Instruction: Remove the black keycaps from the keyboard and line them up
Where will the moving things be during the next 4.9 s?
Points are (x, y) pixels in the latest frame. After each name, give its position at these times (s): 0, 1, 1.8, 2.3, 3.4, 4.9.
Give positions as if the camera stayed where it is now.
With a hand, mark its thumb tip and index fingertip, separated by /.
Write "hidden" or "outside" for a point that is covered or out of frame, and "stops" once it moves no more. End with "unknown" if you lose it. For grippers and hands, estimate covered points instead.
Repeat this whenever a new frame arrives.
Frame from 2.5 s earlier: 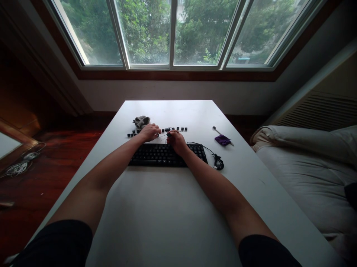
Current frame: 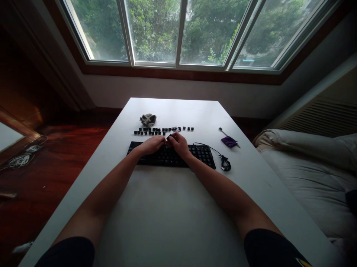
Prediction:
wire keycap puller: (170, 137) (170, 135) (181, 130) (183, 131) (183, 130) (171, 138)
black keycap: (166, 142) (167, 140) (167, 131) stops
left hand: (164, 144)/(165, 145) (165, 140)/(167, 143) (165, 135)/(169, 132) (168, 135)/(171, 132) (167, 135)/(170, 132) (164, 148)/(168, 147)
right hand: (169, 137)/(171, 138) (171, 134)/(173, 136) (182, 128)/(183, 131) (184, 127)/(185, 129) (182, 128)/(183, 130) (171, 140)/(171, 140)

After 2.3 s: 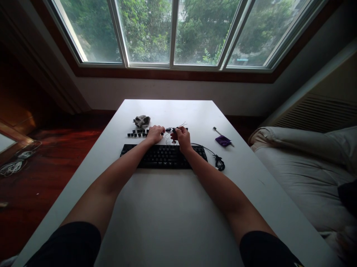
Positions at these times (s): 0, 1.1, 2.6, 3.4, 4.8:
wire keycap puller: (175, 131) (175, 130) (163, 139) (165, 138) (168, 135)
left hand: (162, 136)/(165, 133) (160, 136)/(164, 133) (157, 150)/(161, 148) (160, 149)/(162, 148) (164, 137)/(166, 144)
right hand: (176, 128)/(177, 130) (174, 128)/(175, 131) (163, 141)/(163, 141) (164, 141)/(165, 141) (169, 132)/(171, 133)

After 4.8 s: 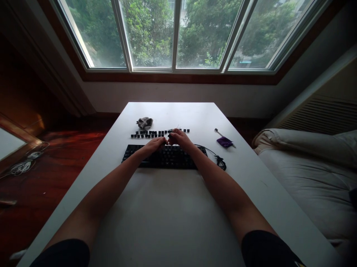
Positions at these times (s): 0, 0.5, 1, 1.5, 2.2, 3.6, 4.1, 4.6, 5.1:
wire keycap puller: (170, 136) (170, 135) (169, 135) (173, 133) (178, 132) (181, 131) (172, 134) (169, 138) (168, 139)
left hand: (166, 138)/(168, 145) (164, 142)/(168, 142) (164, 140)/(166, 142) (163, 139)/(165, 138) (168, 139)/(168, 134) (167, 137)/(167, 134) (166, 138)/(167, 139) (164, 148)/(168, 148) (163, 150)/(167, 150)
right hand: (171, 133)/(173, 134) (169, 134)/(172, 134) (168, 133)/(172, 134) (173, 131)/(175, 133) (178, 129)/(180, 131) (181, 128)/(182, 129) (169, 137)/(172, 135) (169, 141)/(170, 139) (169, 144)/(170, 142)

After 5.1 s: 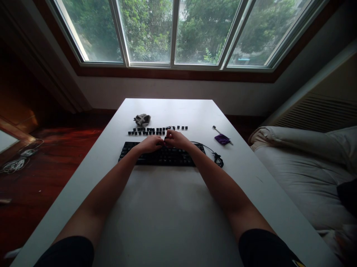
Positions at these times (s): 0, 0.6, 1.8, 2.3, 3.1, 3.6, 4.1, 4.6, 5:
wire keycap puller: (166, 136) (167, 140) (171, 140) (172, 139) (173, 140) (172, 140) (173, 139) (173, 135) (174, 135)
black keycap: hidden hidden (168, 142) (162, 134) (168, 131) stops
left hand: (161, 147)/(165, 147) (164, 147)/(165, 146) (166, 143)/(168, 143) (162, 136)/(164, 135) (167, 133)/(169, 131) (168, 134)/(169, 131) (167, 133)/(168, 130) (164, 146)/(168, 144) (165, 148)/(169, 145)
right hand: (166, 140)/(167, 139) (168, 141)/(167, 140) (174, 139)/(173, 138) (174, 138)/(173, 138) (173, 138)/(173, 139) (173, 139)/(173, 139) (174, 137)/(174, 137) stops

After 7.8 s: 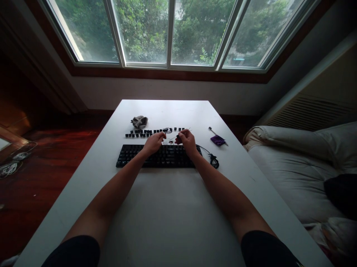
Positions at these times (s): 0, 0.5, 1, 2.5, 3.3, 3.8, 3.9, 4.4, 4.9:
wire keycap puller: (178, 136) (180, 135) (182, 135) (181, 136) (176, 140) (177, 140) (176, 141) (173, 140) (171, 143)
left hand: (163, 137)/(166, 139) (171, 136)/(172, 134) (170, 136)/(171, 134) (167, 151)/(169, 149) stops
right hand: (178, 132)/(180, 134) (182, 132)/(183, 134) (182, 132)/(184, 133) (179, 138)/(178, 128) (179, 132)/(178, 136) (175, 137)/(177, 140) (174, 137)/(176, 140) (172, 139)/(173, 141) (170, 144)/(172, 145)

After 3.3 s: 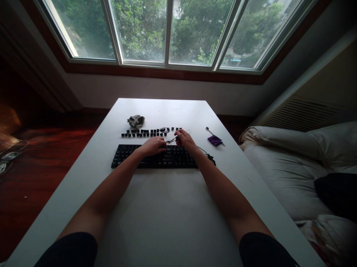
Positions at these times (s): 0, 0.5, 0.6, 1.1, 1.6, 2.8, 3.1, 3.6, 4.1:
wire keycap puller: (173, 139) (174, 140) (174, 140) (170, 140) (168, 143) (173, 142) (178, 141) (181, 139) (183, 138)
black keycap: hidden hidden hidden hidden hidden (168, 143) (165, 139) (172, 133) (172, 134)
left hand: (165, 150)/(165, 150) (164, 150)/(165, 150) (165, 150)/(165, 150) (165, 151)/(166, 150) (165, 150)/(166, 149) (166, 145)/(166, 144) (163, 140)/(163, 138) (171, 134)/(171, 133) (170, 135)/(170, 133)
right hand: (176, 132)/(176, 136) (173, 136)/(174, 140) (172, 137)/(173, 140) (169, 138)/(170, 140) (168, 144)/(170, 144) (174, 138)/(175, 140) (181, 135)/(180, 137) (184, 134)/(183, 136) (184, 132)/(182, 131)

